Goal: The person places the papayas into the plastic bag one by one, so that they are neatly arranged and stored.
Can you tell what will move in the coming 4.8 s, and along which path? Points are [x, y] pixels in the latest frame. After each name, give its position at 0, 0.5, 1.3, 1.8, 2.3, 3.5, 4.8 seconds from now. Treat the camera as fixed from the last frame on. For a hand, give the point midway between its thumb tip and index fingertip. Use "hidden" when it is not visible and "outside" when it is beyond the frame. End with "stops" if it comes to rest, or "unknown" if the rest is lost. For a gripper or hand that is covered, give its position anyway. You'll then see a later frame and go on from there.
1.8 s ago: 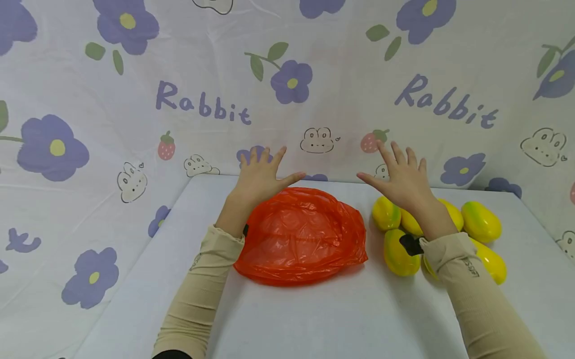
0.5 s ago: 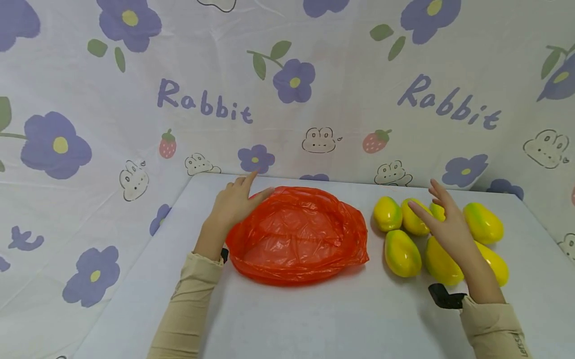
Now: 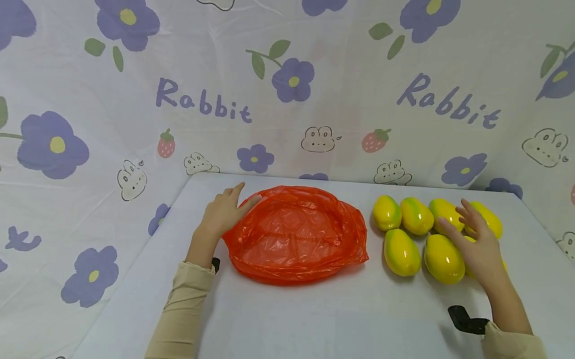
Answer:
yellow-green papaya: [483, 262] [483, 262] [483, 262] [483, 262] [477, 260] [482, 257] [458, 223]
left hand: [260, 189] [254, 196] [249, 202] [248, 203] [247, 205] [249, 209] [250, 209]
right hand: [443, 206] [478, 220] [496, 239] [489, 240] [483, 240] [479, 240] [457, 212]

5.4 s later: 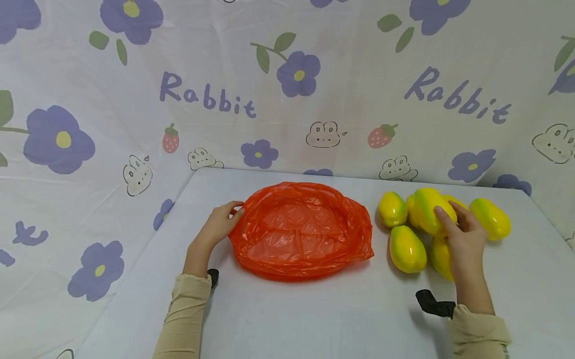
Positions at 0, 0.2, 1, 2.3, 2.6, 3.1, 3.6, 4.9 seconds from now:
yellow-green papaya: [435, 211] [425, 210] [386, 207] [355, 199] [348, 199] [329, 203] [308, 208] [275, 228]
right hand: [435, 201] [426, 199] [389, 196] [360, 190] [353, 190] [336, 194] [315, 200] [284, 218]

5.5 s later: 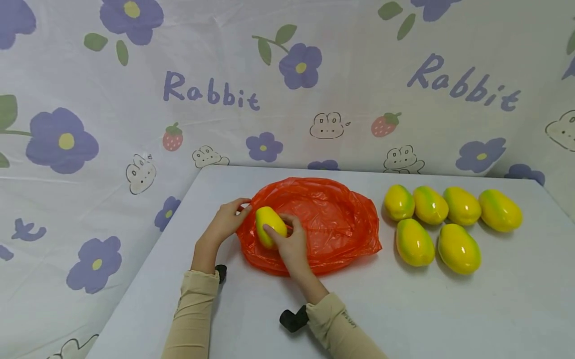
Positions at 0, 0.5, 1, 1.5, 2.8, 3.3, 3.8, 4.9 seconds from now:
yellow-green papaya: [270, 227] [258, 231] stops
right hand: [279, 215] [276, 216] [275, 216] [277, 216] [297, 206] [308, 203] [322, 201] [355, 197]

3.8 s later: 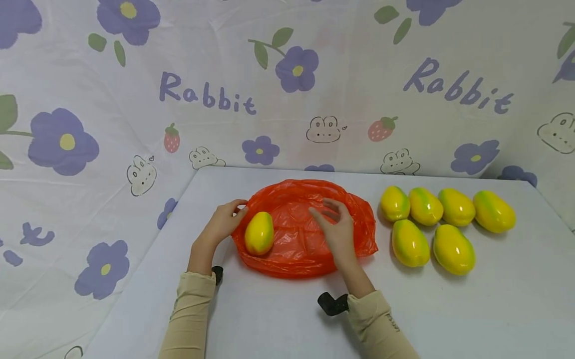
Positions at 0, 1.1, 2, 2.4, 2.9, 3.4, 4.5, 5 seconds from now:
right hand: [319, 202] [351, 198] [401, 194] [426, 197] [462, 205] [477, 217] [449, 222] [446, 220]

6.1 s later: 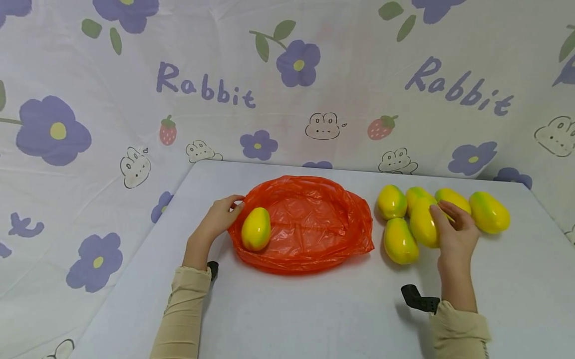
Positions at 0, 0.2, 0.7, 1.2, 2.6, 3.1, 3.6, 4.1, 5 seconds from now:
yellow-green papaya: [429, 222] [419, 218] [393, 211] [368, 210] [304, 219] [292, 223] [285, 227] stops
right hand: [430, 199] [422, 196] [394, 190] [369, 189] [307, 199] [295, 202] [289, 205] stops

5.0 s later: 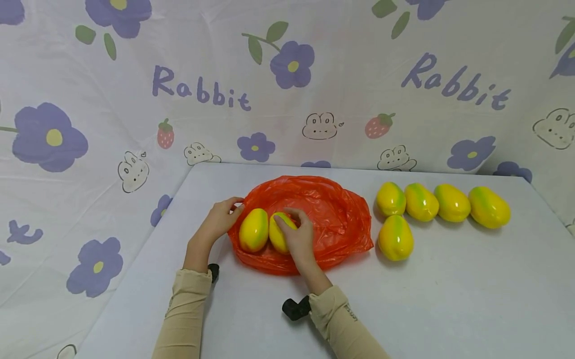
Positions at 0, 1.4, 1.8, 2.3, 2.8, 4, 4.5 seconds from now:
right hand: [286, 209] [305, 200] [315, 198] [331, 197] [349, 195] [397, 199] [399, 208]

